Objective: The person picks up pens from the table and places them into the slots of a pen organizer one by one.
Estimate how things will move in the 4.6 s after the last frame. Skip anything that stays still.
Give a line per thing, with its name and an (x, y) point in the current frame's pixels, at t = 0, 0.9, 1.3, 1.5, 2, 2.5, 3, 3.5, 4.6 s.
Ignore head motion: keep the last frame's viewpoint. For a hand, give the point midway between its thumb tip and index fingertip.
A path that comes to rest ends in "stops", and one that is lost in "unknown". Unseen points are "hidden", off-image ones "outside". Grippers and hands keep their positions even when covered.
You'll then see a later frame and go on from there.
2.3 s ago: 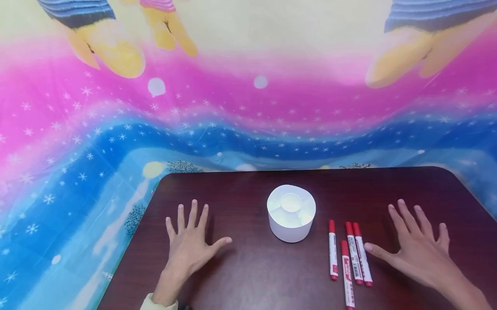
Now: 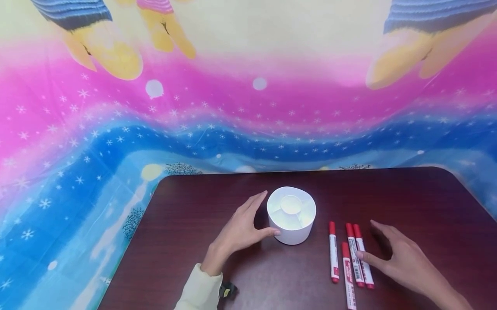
red-capped white marker: (363, 256) (363, 256) (364, 256) (365, 256) (366, 239) (353, 226) (344, 215) (339, 208) (331, 189)
right hand: (369, 236) (365, 243) (363, 245) (364, 246) (368, 229) (354, 218) (347, 206) (343, 197) (336, 183)

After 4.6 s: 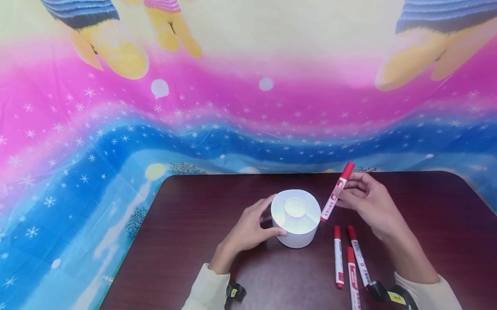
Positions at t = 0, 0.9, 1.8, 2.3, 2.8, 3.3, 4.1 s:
red-capped white marker: (337, 192) (330, 191) (325, 193) (320, 195) (318, 197) (310, 200) (293, 189)
right hand: (342, 186) (336, 185) (328, 187) (324, 189) (322, 190) (321, 190) (342, 193)

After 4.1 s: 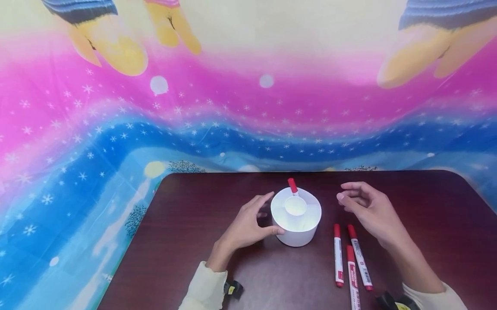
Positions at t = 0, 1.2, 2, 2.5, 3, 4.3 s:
red-capped white marker: (360, 257) (360, 257) (360, 257) (360, 257) (359, 256) (359, 236)
right hand: (343, 192) (365, 215) (370, 230) (365, 236) (359, 240) (359, 222)

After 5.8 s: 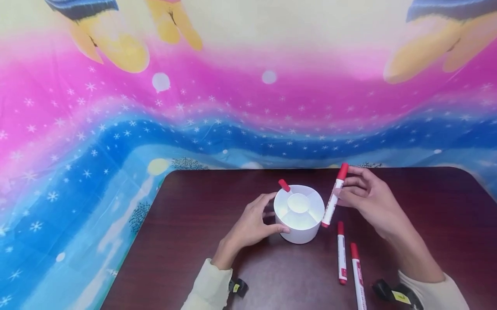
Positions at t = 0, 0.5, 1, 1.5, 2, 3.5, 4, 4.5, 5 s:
red-capped white marker: (286, 187) (286, 187) (286, 187) (286, 187) (286, 187) (286, 187) (279, 208) stops
red-capped white marker: (335, 195) (333, 192) (333, 189) (333, 190) (329, 191) (315, 199) (291, 186) stops
right hand: (342, 180) (341, 179) (339, 179) (339, 180) (335, 184) (331, 183) (352, 190) (358, 215) (365, 238)

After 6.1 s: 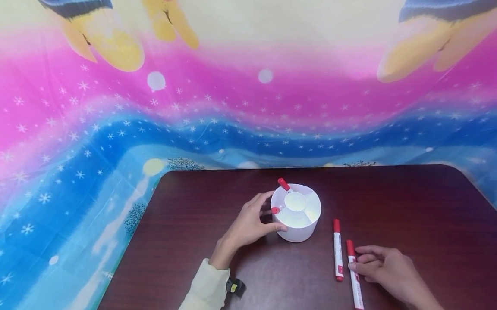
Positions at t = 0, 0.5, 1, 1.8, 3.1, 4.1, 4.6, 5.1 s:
red-capped white marker: (354, 276) (355, 275) (357, 258) (345, 222) (331, 190) (329, 189) (327, 189) (324, 192)
right hand: (355, 260) (352, 260) (356, 243) (346, 207) (337, 179) (336, 180) (334, 182) (330, 183)

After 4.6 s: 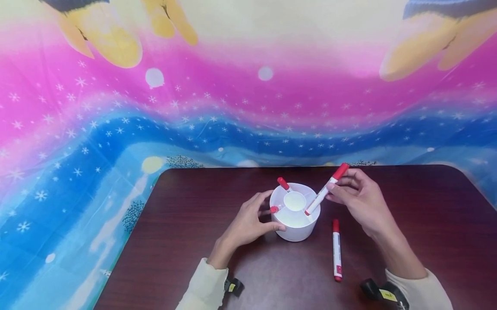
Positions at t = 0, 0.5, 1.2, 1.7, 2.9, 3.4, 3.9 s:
red-capped white marker: (276, 209) (276, 209) (276, 209) (276, 209) (280, 216) (304, 222) (306, 221)
red-capped white marker: (284, 184) (284, 184) (284, 184) (284, 184) (279, 189) (277, 208) (277, 209)
red-capped white marker: (327, 189) (323, 192) (319, 194) (319, 193) (308, 192) (286, 184) (284, 185)
right hand: (334, 182) (330, 183) (325, 185) (324, 185) (339, 180) (348, 194) (349, 210)

